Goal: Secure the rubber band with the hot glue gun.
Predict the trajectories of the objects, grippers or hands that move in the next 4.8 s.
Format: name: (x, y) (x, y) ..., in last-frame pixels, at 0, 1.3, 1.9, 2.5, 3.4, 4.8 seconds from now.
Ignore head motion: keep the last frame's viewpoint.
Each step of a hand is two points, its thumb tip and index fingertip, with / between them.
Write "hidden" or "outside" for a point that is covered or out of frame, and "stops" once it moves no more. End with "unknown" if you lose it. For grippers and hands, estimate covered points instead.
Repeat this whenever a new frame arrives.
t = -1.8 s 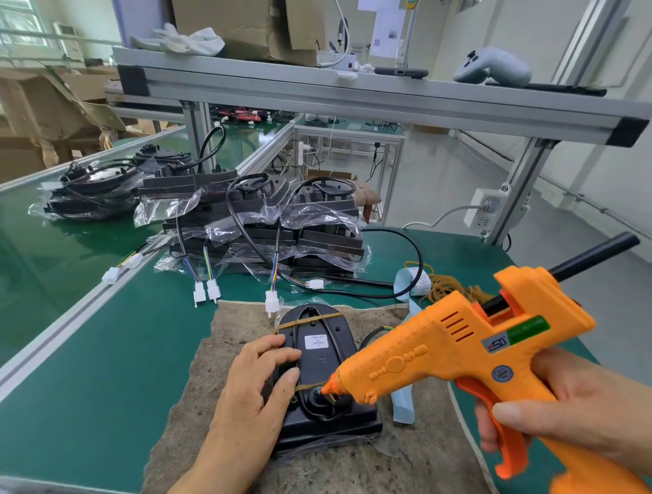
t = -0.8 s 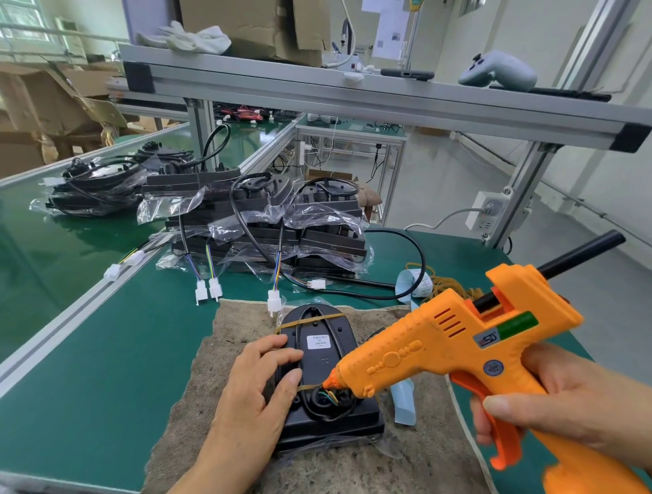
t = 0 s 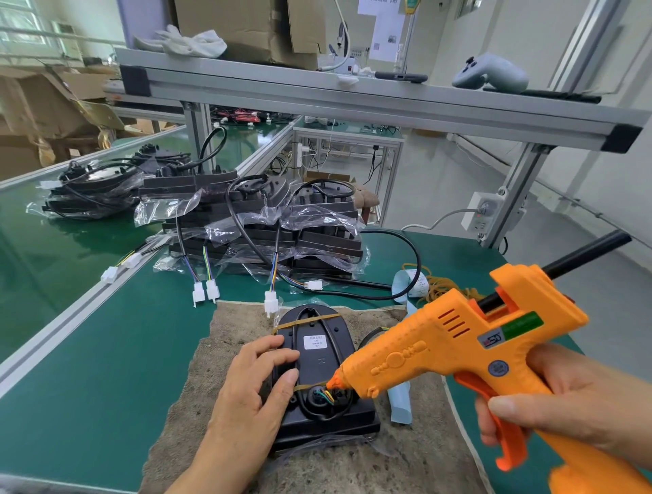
orange hot glue gun: (475, 341) (471, 344) (475, 345) (478, 340) (481, 348) (497, 377)
right hand: (481, 398)/(463, 385) (485, 408)/(457, 380) (485, 406)/(458, 383) (489, 398)/(466, 383) (493, 404)/(465, 369) (487, 392)/(481, 423)

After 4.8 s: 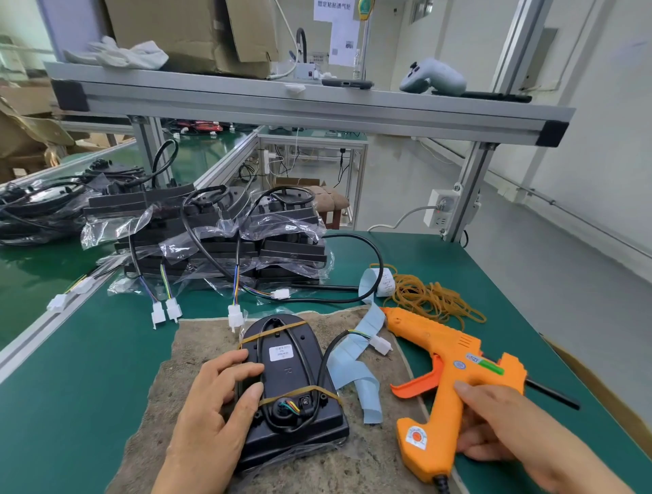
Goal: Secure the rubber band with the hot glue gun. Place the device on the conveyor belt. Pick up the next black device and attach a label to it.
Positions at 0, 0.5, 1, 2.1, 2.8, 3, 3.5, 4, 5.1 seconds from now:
orange hot glue gun: (456, 367) (449, 365) (456, 350) stops
black device with cable: (287, 388) (287, 388) (300, 371) outside outside outside outside outside hidden
black device with cable: (138, 205) (138, 205) (138, 205) (138, 205) (138, 205) (138, 205) (138, 205) (138, 205) (125, 202)
left hand: (257, 391)/(267, 367) (276, 366)/(288, 355) (270, 374)/(281, 352) outside outside outside outside outside (105, 176)/(106, 203)
right hand: (450, 382)/(446, 413) (443, 383)/(462, 421) (342, 349)/(342, 334) (93, 193)/(114, 188) outside outside outside outside (126, 190)/(154, 183)

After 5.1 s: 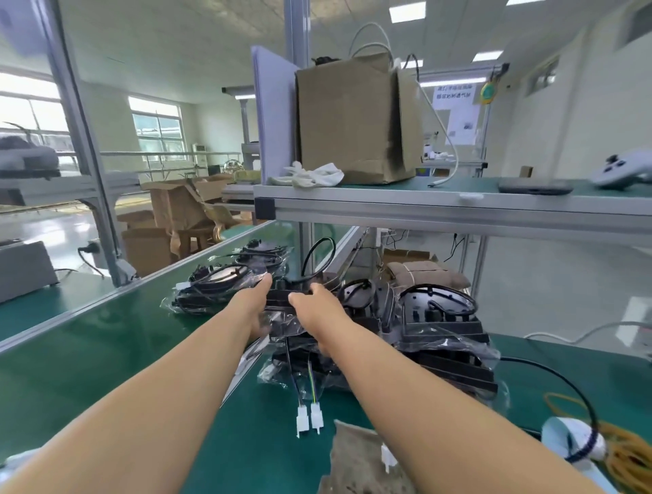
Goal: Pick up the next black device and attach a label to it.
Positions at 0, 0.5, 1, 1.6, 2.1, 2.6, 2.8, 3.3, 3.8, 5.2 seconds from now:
black device with cable: (285, 296) (292, 325) outside outside outside outside outside outside outside outside
left hand: (274, 272)/(269, 295) (249, 333)/(251, 334) outside (400, 462)/(435, 449) outside outside outside outside outside (474, 466)/(472, 421)
right hand: (294, 292)/(312, 280) (317, 320)/(345, 308) outside outside outside/(534, 471) (621, 483)/(581, 456) (605, 486)/(569, 453) (570, 482)/(552, 446) (547, 479)/(541, 453) outside

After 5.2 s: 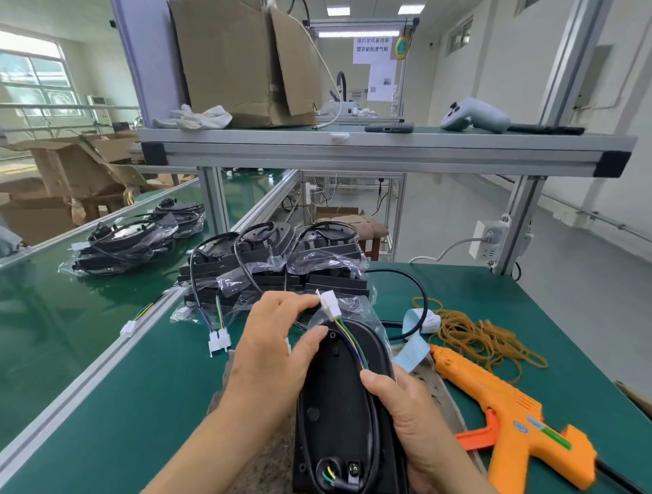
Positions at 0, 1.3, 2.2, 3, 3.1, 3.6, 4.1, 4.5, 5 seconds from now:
black device with cable: (344, 407) (319, 444) (323, 448) stops
label roll with light blue backing strip: (416, 341) (387, 383) (395, 310) (414, 315) (416, 314) (418, 315) (419, 314) (431, 368) (424, 350)
small white label: hidden hidden hidden (390, 320) (398, 319) (402, 320) (398, 320) (353, 333) (343, 345)
left hand: (319, 330)/(319, 300) (338, 389)/(312, 343) (369, 312)/(377, 312) (393, 324)/(399, 302) (408, 331)/(408, 303) (391, 317)/(400, 303) (391, 319)/(393, 320) (346, 322)/(362, 320) (339, 337)/(351, 301)
right hand: (358, 373)/(345, 360) (357, 374)/(372, 344) (404, 333)/(399, 341) (391, 312)/(381, 321) (399, 314)/(400, 319) (403, 310)/(399, 312) (397, 313)/(392, 316) (407, 315)/(424, 319) (346, 348)/(341, 328)

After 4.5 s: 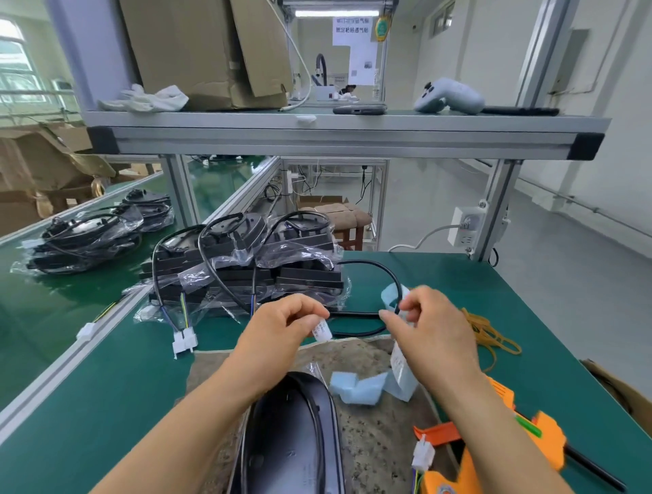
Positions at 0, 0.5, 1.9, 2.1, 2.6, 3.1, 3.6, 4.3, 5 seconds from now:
label roll with light blue backing strip: (397, 367) (380, 349) stops
small white label: (321, 330) (310, 343) (296, 422) (299, 424) (293, 422) stops
left hand: (315, 318)/(330, 316) (306, 334)/(318, 296) (285, 411)/(269, 422) (304, 406)/(268, 410) (289, 406)/(257, 400) (284, 417)/(254, 406) (284, 419)/(254, 407) (286, 419)/(257, 410) (283, 414)/(259, 397)
right hand: (379, 308)/(396, 312) (314, 346)/(307, 325) (317, 398)/(315, 382) (306, 405)/(311, 382) (307, 404)/(316, 386) outside (311, 433)/(325, 426) (312, 389)/(313, 378) (312, 385)/(320, 375)

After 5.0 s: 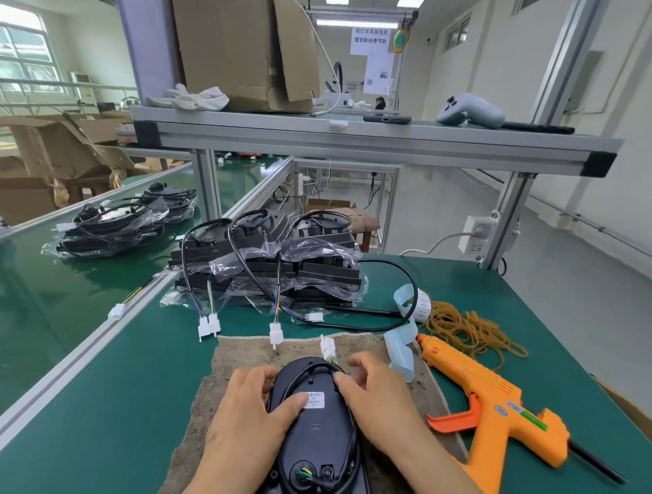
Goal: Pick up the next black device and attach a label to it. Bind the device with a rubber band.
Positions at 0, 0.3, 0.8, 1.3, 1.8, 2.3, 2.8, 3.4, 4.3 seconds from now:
black device with cable: (313, 428) (312, 423) (313, 422) (314, 422) (337, 389) (375, 377) (425, 369) (429, 354) (425, 366)
small white label: (313, 400) (312, 396) (312, 396) (311, 399) (336, 374) (375, 364) (428, 366) (438, 363) (432, 370)
tan rubber band: hidden hidden hidden hidden hidden hidden hidden (454, 311) (458, 274)
left hand: (308, 393)/(286, 377) (310, 361)/(301, 359) (306, 345)/(293, 362) (298, 355)/(298, 355) (332, 343)/(318, 307) (367, 346)/(353, 312) (436, 246)/(440, 259) (454, 320)/(455, 305) (457, 268)/(459, 271)
right hand: (333, 370)/(340, 362) (329, 356)/(328, 372) (327, 346)/(334, 369) (331, 345)/(332, 357) (345, 336)/(389, 267) (381, 343)/(373, 296) (426, 349)/(418, 305) (432, 353)/(425, 308) (432, 356)/(424, 312)

